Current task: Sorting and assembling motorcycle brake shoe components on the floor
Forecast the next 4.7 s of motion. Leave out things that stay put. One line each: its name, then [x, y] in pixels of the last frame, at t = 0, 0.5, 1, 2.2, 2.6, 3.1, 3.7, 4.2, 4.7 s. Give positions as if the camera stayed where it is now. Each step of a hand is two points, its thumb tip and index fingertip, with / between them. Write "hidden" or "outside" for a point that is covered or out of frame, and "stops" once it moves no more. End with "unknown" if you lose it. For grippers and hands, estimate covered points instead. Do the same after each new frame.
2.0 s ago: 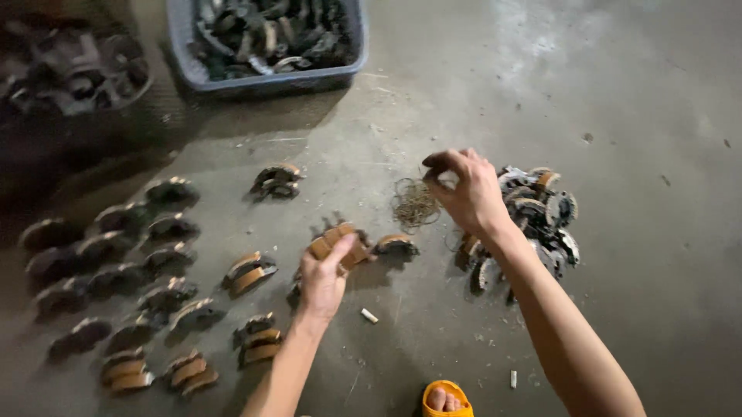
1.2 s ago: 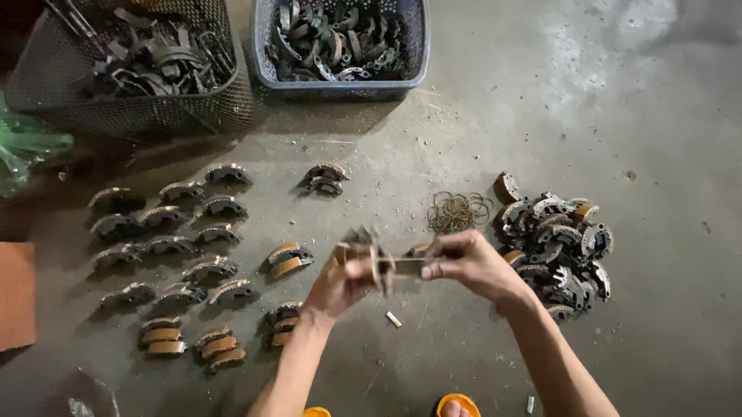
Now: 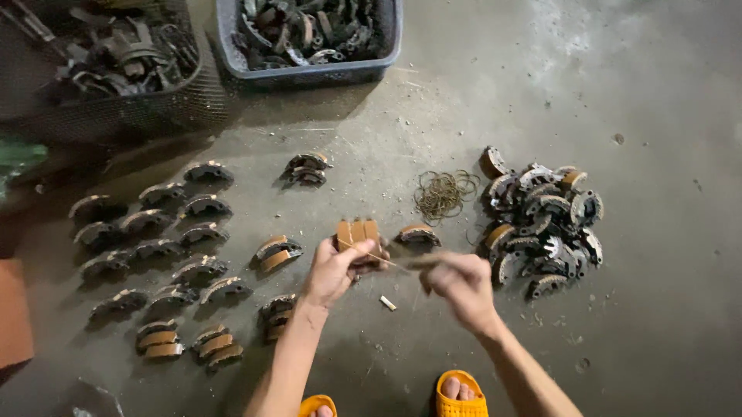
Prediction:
bundle of brown-lined brake shoes: [358, 236] [367, 267] [406, 277] [443, 316] stops
bundle of brown-lined brake shoes: [159, 341] [159, 341] [159, 341] [153, 329] [201, 326] [285, 321] [458, 311] [400, 282] [398, 281]
thin rubber band: [373, 255] [356, 264] hidden hidden hidden hidden hidden hidden hidden
left hand: [374, 242]/[364, 234] [389, 283]/[377, 265] [400, 298]/[407, 284] [161, 352]/[155, 308] unknown
right hand: [430, 272]/[411, 255] [395, 274]/[396, 265] [386, 268]/[385, 250] unknown

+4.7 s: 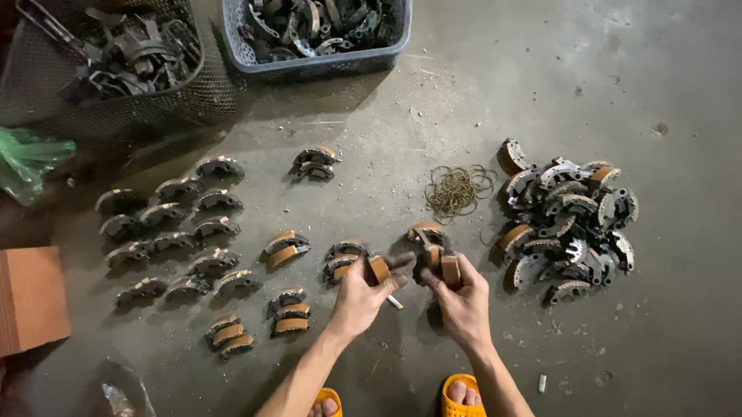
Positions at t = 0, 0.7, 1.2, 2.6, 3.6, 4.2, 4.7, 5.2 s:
bundle of brown-lined brake shoes: [412, 268] [391, 262] [374, 260] [363, 256] [362, 246] [351, 226] [352, 213] [333, 221]
thin rubber band: hidden hidden hidden hidden hidden hidden [464, 171] [483, 158]
left hand: [411, 281]/[401, 264] [385, 275]/[387, 272] [386, 269]/[380, 283] [357, 281]/[374, 264] [402, 265]/[391, 255] [376, 259]/[382, 243] [374, 256]/[381, 241] [370, 252]/[376, 237]
right hand: [420, 275]/[425, 260] [431, 269]/[440, 247] [397, 285]/[402, 252] [412, 303]/[406, 296] [385, 273]/[390, 257] [486, 168]/[493, 171] [477, 156]/[478, 168] [493, 152]/[493, 154]

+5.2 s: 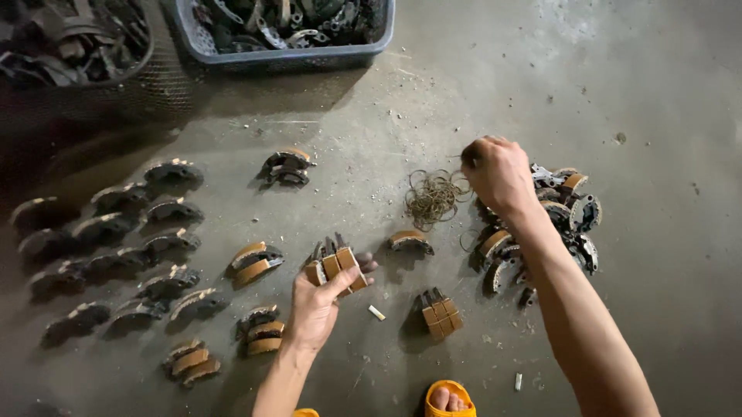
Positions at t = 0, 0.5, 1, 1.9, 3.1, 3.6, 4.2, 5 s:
bundle of brown-lined brake shoes: [335, 266] [337, 281] [307, 273] [337, 256] [352, 313] [336, 296] [392, 350] [308, 295]
thin rubber band: [459, 166] [370, 267] [352, 268] [350, 263] [353, 287] [339, 277] hidden hidden
left hand: [355, 274]/[360, 258] [346, 264]/[357, 253] [340, 261]/[342, 253] [336, 266]/[347, 258] [369, 285]/[365, 282] [366, 277]/[365, 271] [398, 361]/[409, 354] [340, 286]/[347, 286]
right hand: [469, 160]/[469, 162] [387, 278]/[380, 261] [386, 291]/[381, 267] [397, 282]/[351, 252] [367, 346]/[348, 306] [371, 322]/[361, 313] [376, 346]/[369, 339] [333, 324]/[338, 258]

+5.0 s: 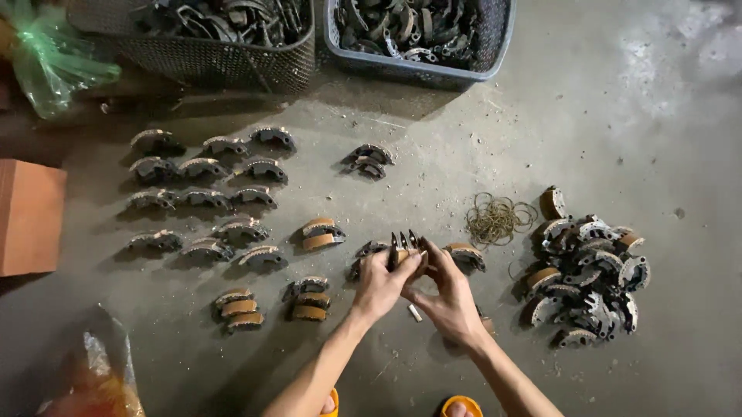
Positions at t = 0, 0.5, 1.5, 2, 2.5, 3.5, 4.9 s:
bundle of brown-lined brake shoes: [405, 255] [408, 187] [428, 179] stops
bundle of brown-lined brake shoes: [369, 161] [369, 161] [358, 175] [365, 171] [360, 184] [358, 223] [344, 204]
left hand: [417, 261]/[420, 264] [394, 247]/[396, 237] [370, 195]/[366, 199] [364, 182]/[357, 182] [362, 189]/[361, 191] [332, 240]/[337, 242] [348, 205]/[343, 205]
right hand: [403, 292]/[421, 236] [406, 211]/[418, 158] [370, 185]/[374, 169] [384, 168]/[384, 164] [372, 191]/[381, 179] [408, 209]/[386, 212] [373, 196]/[372, 187]

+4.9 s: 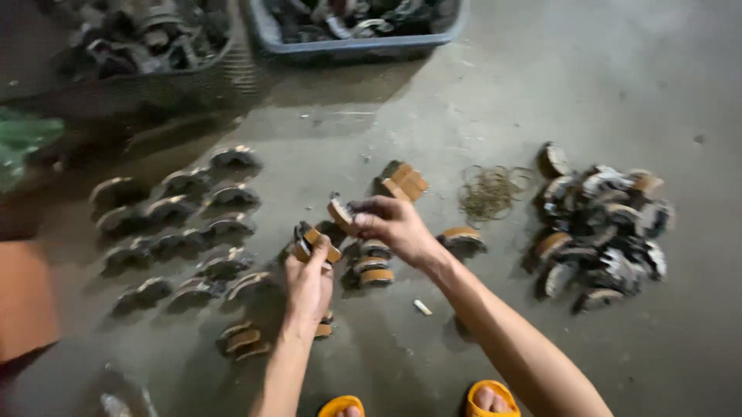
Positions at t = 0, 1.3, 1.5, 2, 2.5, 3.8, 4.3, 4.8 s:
bundle of brown-lined brake shoes: [325, 234] [412, 230] [413, 233] [407, 237] [415, 251] [407, 229] [415, 222] [417, 246]
thin rubber band: hidden hidden hidden [487, 173] [429, 248] [422, 224] [413, 245] [425, 248]
left hand: [328, 235]/[326, 232] [430, 227]/[426, 213] [430, 232]/[427, 221] [424, 237]/[421, 223] [423, 245]/[428, 240] [404, 253]/[418, 234] [397, 228]/[419, 232] [429, 253]/[420, 249]
right hand: [353, 221]/[352, 207] [526, 158]/[527, 149] [515, 163]/[508, 158] [494, 174]/[496, 162] [445, 262]/[442, 236] [508, 229]/[427, 206] [482, 265]/[422, 235] [434, 314]/[423, 277]

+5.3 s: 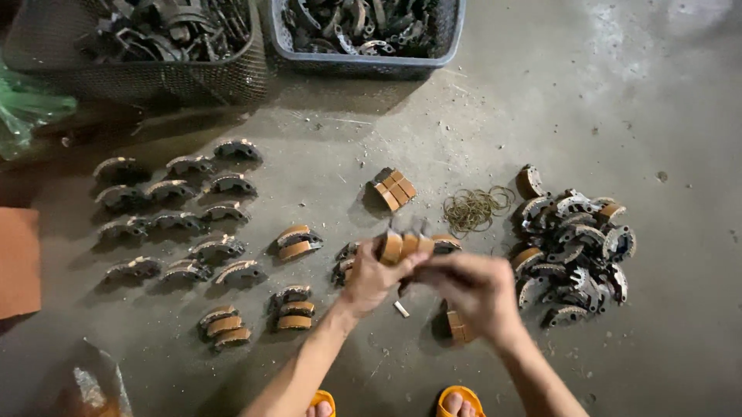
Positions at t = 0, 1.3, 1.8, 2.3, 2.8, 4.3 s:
bundle of brown-lined brake shoes: [406, 246] [383, 238] [374, 232] [334, 195] [333, 183] [341, 182]
bundle of brown-lined brake shoes: [347, 264] [347, 264] [347, 264] [347, 264] [347, 264] [374, 225]
left hand: [426, 261]/[425, 253] [392, 227]/[394, 236] [374, 221]/[381, 228] [343, 191]/[357, 195] [328, 229]/[318, 224] [367, 212]/[380, 227]
right hand: [428, 281]/[426, 263] [382, 248]/[394, 219] [379, 234]/[388, 213] [332, 235]/[353, 171] [351, 205]/[340, 166] [376, 241]/[388, 219]

